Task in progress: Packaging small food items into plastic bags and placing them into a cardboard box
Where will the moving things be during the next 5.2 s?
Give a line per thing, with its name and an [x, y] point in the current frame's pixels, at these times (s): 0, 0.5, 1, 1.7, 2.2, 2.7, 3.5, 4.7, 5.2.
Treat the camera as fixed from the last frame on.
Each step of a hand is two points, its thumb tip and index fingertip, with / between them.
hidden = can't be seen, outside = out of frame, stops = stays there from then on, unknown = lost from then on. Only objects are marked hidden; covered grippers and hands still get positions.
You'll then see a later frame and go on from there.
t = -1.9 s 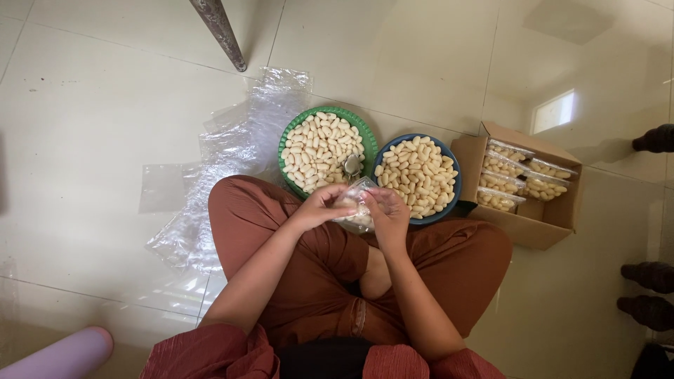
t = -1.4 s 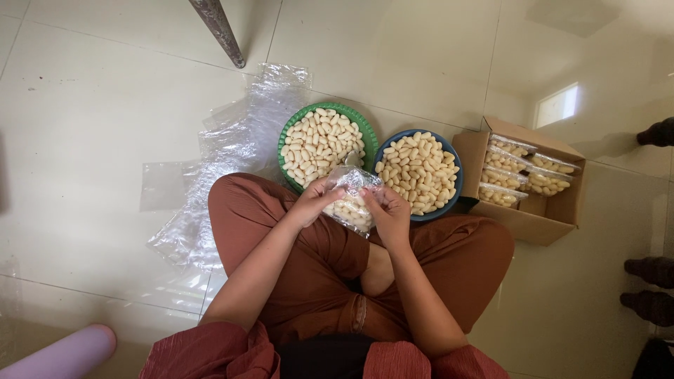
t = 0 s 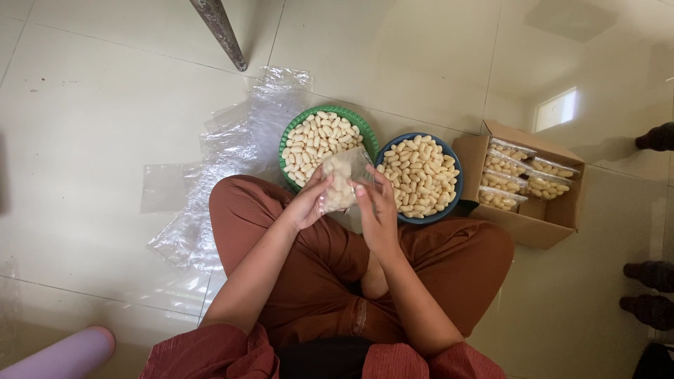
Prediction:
clear plastic bag of pale snacks: [344, 181] [317, 172] [317, 173] [319, 174] [318, 172] [321, 165] [297, 157] [353, 202] [352, 203]
metal spoon: [351, 169] [351, 169] [358, 172] [359, 171] [363, 174] [373, 175] [348, 185] [350, 166] [350, 166]
left hand: [331, 175]/[333, 159] [302, 151]/[320, 152] [304, 149]/[319, 151] [305, 154]/[316, 152] [303, 152]/[314, 148] [306, 153]/[313, 149] [293, 158]/[317, 163] [345, 186]/[354, 185] [348, 189]/[351, 188]
right hand: [359, 185]/[348, 178] [344, 202]/[359, 189] [363, 189]/[365, 177] [367, 185]/[364, 176] [376, 191]/[372, 182] [406, 203]/[395, 193] [351, 203]/[352, 195] [363, 182]/[372, 170] [359, 193]/[359, 196]

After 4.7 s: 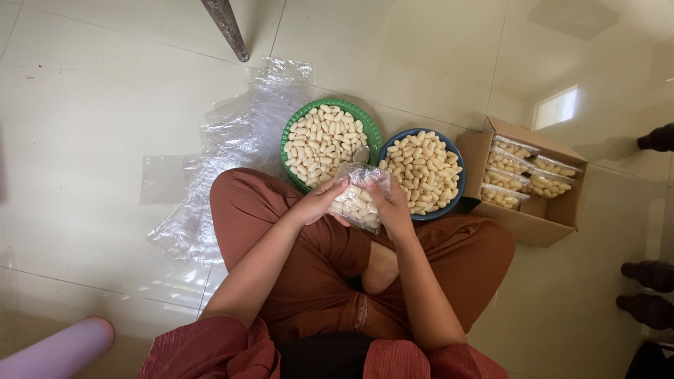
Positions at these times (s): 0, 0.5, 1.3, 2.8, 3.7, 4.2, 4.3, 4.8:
clear plastic bag of pale snacks: [357, 198] [357, 199] [353, 197] [352, 185] [349, 169] [317, 162] [313, 160] [314, 165]
metal spoon: [360, 158] [360, 158] [360, 158] [360, 158] [360, 158] [360, 158] [360, 158] [356, 172]
left hand: [349, 181]/[357, 180] [352, 184]/[355, 184] [352, 184]/[349, 184] [336, 170]/[342, 153] [324, 166]/[334, 146] [301, 143]/[319, 141] [295, 141]/[316, 138] [301, 149]/[291, 126]
right hand: [369, 177]/[377, 166] [364, 188]/[364, 191] [365, 188]/[366, 178] [372, 204]/[361, 193] [381, 177]/[394, 157] [366, 171]/[362, 158] [345, 195]/[343, 182] [340, 197]/[338, 191]

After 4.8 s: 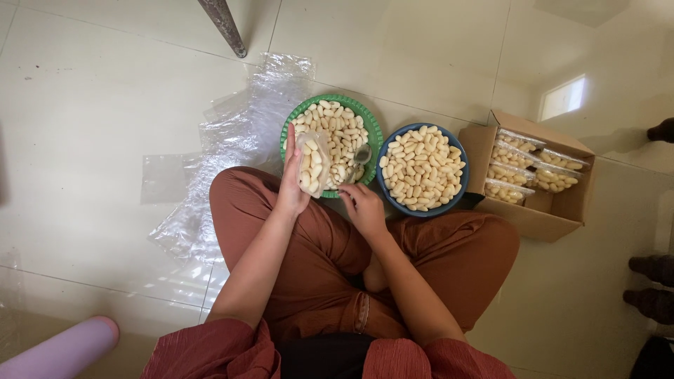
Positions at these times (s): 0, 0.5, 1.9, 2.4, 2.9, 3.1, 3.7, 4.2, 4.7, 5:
clear plastic bag of pale snacks: [313, 163] [315, 165] [317, 149] [326, 157] [313, 150] [318, 155] [363, 180] [385, 215] [398, 230] [394, 220]
metal spoon: [354, 172] [360, 165] [386, 164] [349, 188] [377, 169] [362, 176] [368, 171] [374, 166] stops
left hand: [299, 147]/[289, 123] [300, 152]/[290, 125] [304, 147]/[276, 125] [304, 151]/[288, 130] [298, 145]/[296, 125] [304, 150]/[309, 134] [347, 184]/[349, 182] [380, 204]/[379, 196] [409, 228]/[403, 217] [395, 204]/[387, 205]
right hand: [340, 194]/[338, 188] [353, 171]/[357, 172] [411, 180]/[396, 178] [368, 208]/[351, 200] [375, 182]/[373, 178] [355, 200]/[356, 187] [379, 181]/[373, 174] [397, 193]/[395, 187] [409, 216]/[410, 210] [406, 209]/[398, 205]

